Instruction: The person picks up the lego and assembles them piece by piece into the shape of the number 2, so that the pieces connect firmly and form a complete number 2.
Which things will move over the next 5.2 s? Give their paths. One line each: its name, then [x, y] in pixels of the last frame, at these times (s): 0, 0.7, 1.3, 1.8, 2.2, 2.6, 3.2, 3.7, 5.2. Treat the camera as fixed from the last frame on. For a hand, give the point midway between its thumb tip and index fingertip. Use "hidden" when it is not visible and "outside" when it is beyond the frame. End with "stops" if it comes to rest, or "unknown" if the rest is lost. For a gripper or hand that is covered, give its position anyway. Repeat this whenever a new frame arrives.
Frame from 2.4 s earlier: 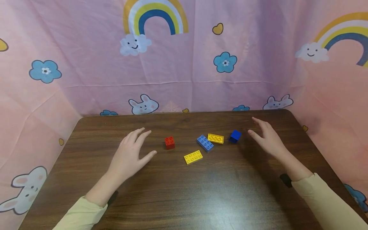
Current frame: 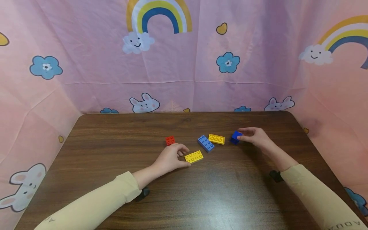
dark blue square lego brick: [236, 137] [236, 137] [237, 136] [236, 136] [230, 139] [224, 139] [213, 147] [205, 152] [193, 157]
right hand: [232, 133] [231, 135] [232, 134] [230, 134] [225, 136] [219, 137] [209, 145] [201, 150] [187, 156]

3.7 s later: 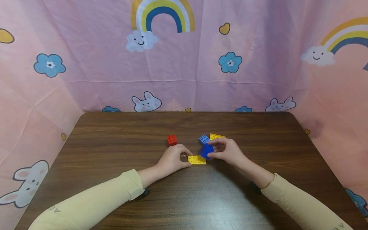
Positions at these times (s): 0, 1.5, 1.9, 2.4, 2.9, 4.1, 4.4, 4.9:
dark blue square lego brick: [207, 151] [195, 156] stops
right hand: [202, 149] [188, 155] stops

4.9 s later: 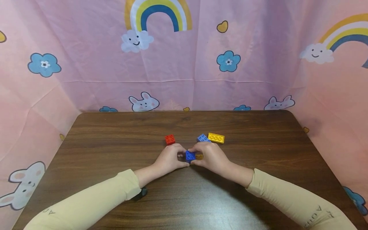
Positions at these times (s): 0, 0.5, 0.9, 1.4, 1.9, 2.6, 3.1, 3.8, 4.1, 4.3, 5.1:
right hand: [184, 157] [184, 157] [184, 157] [184, 157] [188, 158] [196, 149] [202, 144] [208, 145] [206, 146] [205, 146] [201, 146]

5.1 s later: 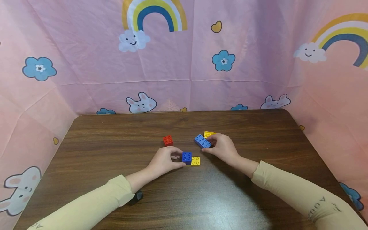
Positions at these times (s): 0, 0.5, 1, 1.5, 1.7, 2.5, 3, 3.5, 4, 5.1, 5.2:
light blue long lego brick: [202, 142] [204, 143] [205, 142] [202, 141] [201, 141] [195, 150] [193, 152] [192, 153] stops
right hand: [198, 145] [201, 145] [202, 144] [200, 142] [199, 142] [192, 150] [190, 152] [189, 154] [187, 155] stops

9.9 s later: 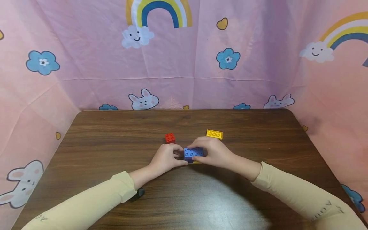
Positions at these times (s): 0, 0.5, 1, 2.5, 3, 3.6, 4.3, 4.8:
left hand: [180, 158] [181, 158] [181, 158] [177, 158] [170, 155] [162, 151] [157, 145] [159, 141]
right hand: [184, 154] [192, 153] stops

